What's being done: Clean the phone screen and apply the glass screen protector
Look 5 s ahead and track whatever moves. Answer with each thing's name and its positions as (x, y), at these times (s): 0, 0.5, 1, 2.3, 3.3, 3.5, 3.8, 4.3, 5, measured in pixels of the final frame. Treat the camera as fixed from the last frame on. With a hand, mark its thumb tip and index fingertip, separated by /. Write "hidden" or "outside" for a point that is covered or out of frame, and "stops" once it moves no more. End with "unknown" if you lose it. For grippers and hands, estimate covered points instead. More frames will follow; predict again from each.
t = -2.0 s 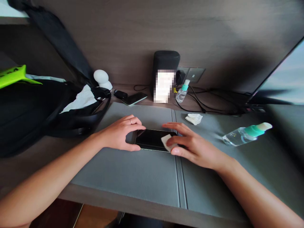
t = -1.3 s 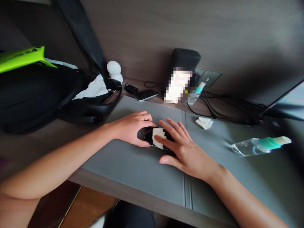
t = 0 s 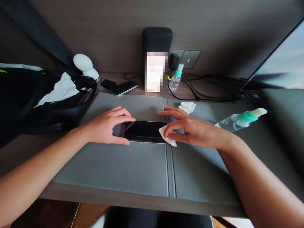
white cleaning tissue: (167, 135) (142, 130) (142, 131) (156, 132) (152, 128) (136, 129) (140, 129) (160, 130) (152, 131)
right hand: (168, 135)/(168, 140) (144, 142)/(141, 134) (146, 142)/(141, 129) (151, 135)/(151, 132) (154, 130)/(152, 134) (138, 129)/(137, 135) (142, 129)/(142, 136) (161, 132)/(160, 139) (152, 132)/(152, 137)

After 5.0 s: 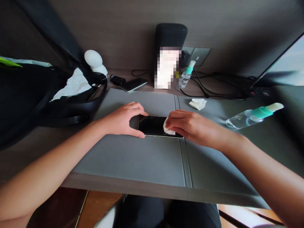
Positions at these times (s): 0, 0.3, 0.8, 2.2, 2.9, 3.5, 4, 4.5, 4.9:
white cleaning tissue: (168, 127) (185, 125) (198, 121) (199, 118) stops
glass screen protector: (160, 126) (160, 126) (160, 126) (158, 126) (158, 124) (163, 116) (161, 110) (159, 109) (159, 109)
left hand: (144, 136)/(147, 117) (144, 136)/(148, 117) (142, 135)/(147, 117) (140, 135)/(147, 106) (140, 135)/(149, 100) (145, 118)/(147, 111) (140, 104)/(144, 104) (140, 107)/(141, 99) (139, 110)/(139, 111)
right hand: (168, 127)/(166, 133) (189, 125)/(182, 128) (196, 117)/(191, 119) (135, 146)/(141, 116) (135, 146)/(140, 115) (187, 114)/(182, 114) (186, 107)/(182, 111) (190, 108)/(187, 107) (192, 123)/(192, 122)

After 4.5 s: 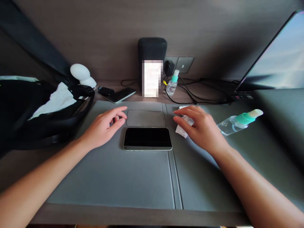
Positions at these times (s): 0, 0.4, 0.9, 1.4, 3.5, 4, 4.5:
white cleaning tissue: (182, 129) (182, 127) (170, 123) (174, 119) (132, 146) (125, 146) (124, 135)
left hand: (124, 119)/(127, 110) (124, 122)/(124, 122) (125, 126)/(124, 128) (119, 126)/(118, 129) (119, 122)/(123, 120) (114, 120)/(117, 120) (118, 123)/(121, 125)
right hand: (175, 117)/(173, 116) (179, 132)/(180, 131) (176, 132)/(172, 131) (180, 131)/(175, 132) (136, 157)/(136, 165) (140, 152)/(131, 151) (131, 144)/(125, 139)

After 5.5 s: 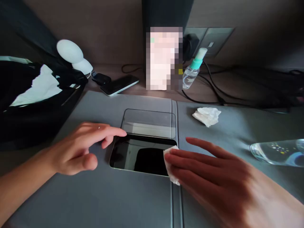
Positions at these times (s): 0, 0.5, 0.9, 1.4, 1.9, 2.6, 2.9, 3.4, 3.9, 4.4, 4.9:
white cleaning tissue: (171, 164) (169, 182) (167, 199) hidden hidden hidden (153, 211) hidden hidden hidden hidden
glass screen protector: (149, 124) (149, 124) (149, 124) (149, 124) (149, 124) (149, 124) (149, 124) (149, 124) (149, 124) (145, 122) (147, 114)

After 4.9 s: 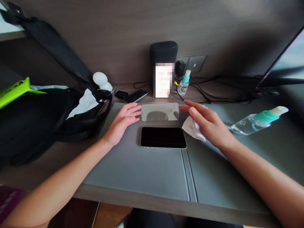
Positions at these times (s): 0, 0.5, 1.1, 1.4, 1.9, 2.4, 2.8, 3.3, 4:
glass screen protector: (160, 112) (164, 112) (164, 114) (165, 118) (170, 124) (171, 136) (164, 137) stops
left hand: (135, 117)/(138, 106) (143, 124)/(138, 101) (144, 123)/(138, 103) (143, 116)/(143, 117) (150, 138)/(150, 115) (149, 159)/(153, 125) (146, 146)/(151, 128) stops
right hand: (187, 109)/(181, 102) (185, 121)/(184, 101) (188, 122)/(184, 106) (191, 112)/(188, 119) (192, 114)/(196, 128) (185, 120)/(186, 132) (181, 126)/(188, 138) (181, 148)/(174, 125) (181, 147)/(174, 127)

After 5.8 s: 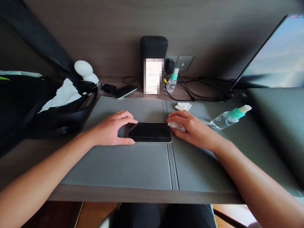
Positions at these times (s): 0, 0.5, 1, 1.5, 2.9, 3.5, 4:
white cleaning tissue: (176, 126) (180, 120) (181, 119) (181, 119) (181, 119) (177, 120) (158, 131)
right hand: (174, 126)/(167, 121) (176, 122)/(172, 122) (167, 139)/(166, 132) (165, 132)/(161, 134) (151, 138)/(147, 131) (178, 119)/(177, 120) (161, 129)/(158, 134)

